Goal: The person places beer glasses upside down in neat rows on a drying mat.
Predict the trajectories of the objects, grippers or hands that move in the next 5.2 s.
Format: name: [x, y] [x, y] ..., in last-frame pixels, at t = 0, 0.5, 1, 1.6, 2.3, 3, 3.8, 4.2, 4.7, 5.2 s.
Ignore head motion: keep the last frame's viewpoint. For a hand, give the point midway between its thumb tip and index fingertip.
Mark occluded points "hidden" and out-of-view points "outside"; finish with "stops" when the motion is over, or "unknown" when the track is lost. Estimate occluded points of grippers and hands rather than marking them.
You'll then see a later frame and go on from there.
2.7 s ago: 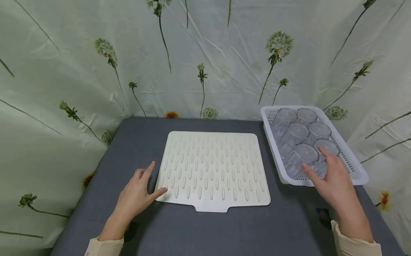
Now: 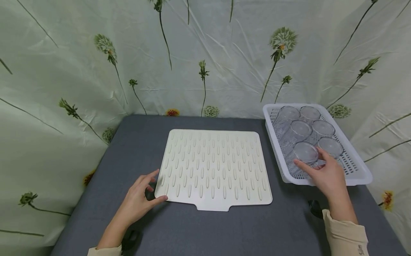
clear beer glass with handle: [300, 159] [307, 156] [311, 153] [313, 148] [291, 146] [259, 150] [240, 157] [231, 158] [223, 163] [217, 165]
left hand: [160, 185] [163, 183] [165, 181] [167, 179] [172, 177] [179, 175] [193, 174] [200, 176] [206, 175] [206, 173]
right hand: [308, 155] [319, 154] [322, 151] [325, 147] [306, 145] [270, 148] [251, 153] [242, 154] [232, 159] [227, 162]

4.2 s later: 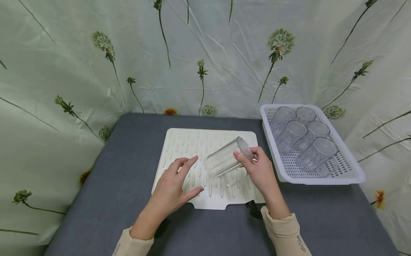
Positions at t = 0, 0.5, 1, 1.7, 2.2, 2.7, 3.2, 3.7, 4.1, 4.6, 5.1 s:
clear beer glass with handle: [229, 157] [220, 161] [215, 163] [210, 167] [208, 167] [206, 165] [200, 164] [194, 161] [188, 153] [184, 147] [179, 139]
left hand: [198, 175] [204, 173] [204, 171] [204, 173] [202, 173] [200, 172] [194, 170] [189, 167] [184, 160] [179, 154] [175, 147]
right hand: [239, 153] [230, 158] [224, 161] [217, 165] [216, 166] [214, 163] [214, 162] [216, 163] [224, 168] [237, 172] [251, 179]

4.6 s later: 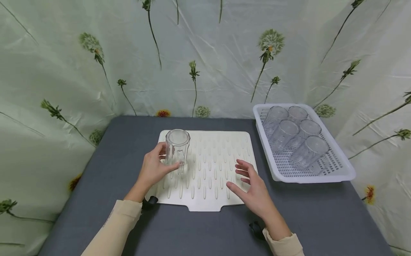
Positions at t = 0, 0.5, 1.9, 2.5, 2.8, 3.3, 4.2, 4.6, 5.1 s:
clear beer glass with handle: [177, 149] [172, 141] [169, 127] [170, 127] [171, 131] stops
left hand: [173, 156] [168, 149] [166, 131] stops
right hand: [231, 173] [245, 179] [254, 186] [254, 186] [254, 187] [253, 187] [252, 187] [253, 186] [258, 185]

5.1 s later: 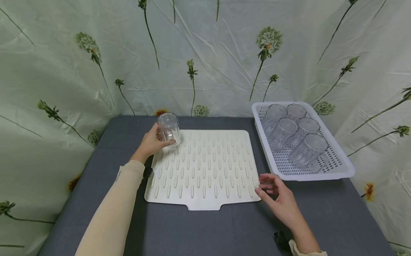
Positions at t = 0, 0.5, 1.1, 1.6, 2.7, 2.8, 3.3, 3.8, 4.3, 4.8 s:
left hand: [167, 133] [167, 133] [167, 132] [166, 132] [160, 136] [160, 137] [157, 145] [154, 152] [154, 162] [156, 172]
right hand: [257, 183] [259, 182] [264, 181] [279, 170] [314, 148] [316, 146] [319, 142] stops

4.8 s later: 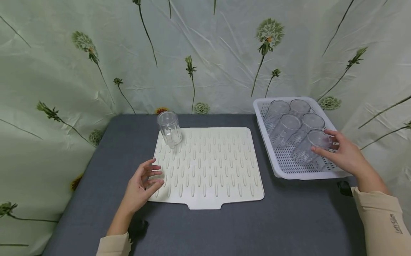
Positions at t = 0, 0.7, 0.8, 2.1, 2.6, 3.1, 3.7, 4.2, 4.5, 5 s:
clear beer glass with handle: [312, 147] [313, 147] [313, 147] [320, 142] [315, 142] [306, 144] [296, 144] [284, 146] [273, 149] [252, 153]
left hand: [156, 171] [156, 171] [157, 171] [162, 170] [166, 167] [170, 165] [174, 164] [180, 162] [183, 162] [193, 161]
right hand: [320, 139] [319, 139] [321, 139] [335, 138] [333, 139] [325, 140] [314, 140] [306, 141] [292, 142] [266, 146]

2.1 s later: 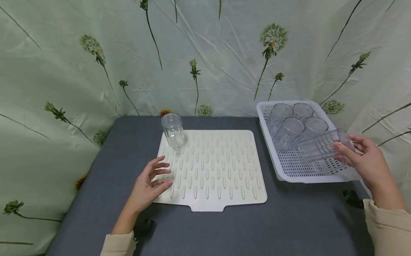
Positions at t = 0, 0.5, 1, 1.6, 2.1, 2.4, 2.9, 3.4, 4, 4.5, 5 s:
clear beer glass with handle: [324, 146] [318, 146] [310, 147] [299, 147] [288, 149] [277, 151] [256, 156] [242, 162] [230, 163] [224, 164] [225, 162]
left hand: [166, 171] [170, 168] [174, 167] [178, 166] [184, 164] [186, 163] [197, 163] [207, 164] [218, 169] [219, 169] [220, 166]
right hand: [339, 142] [337, 143] [329, 143] [318, 143] [309, 144] [295, 145] [269, 149] [255, 155] [240, 158] [233, 158] [231, 156]

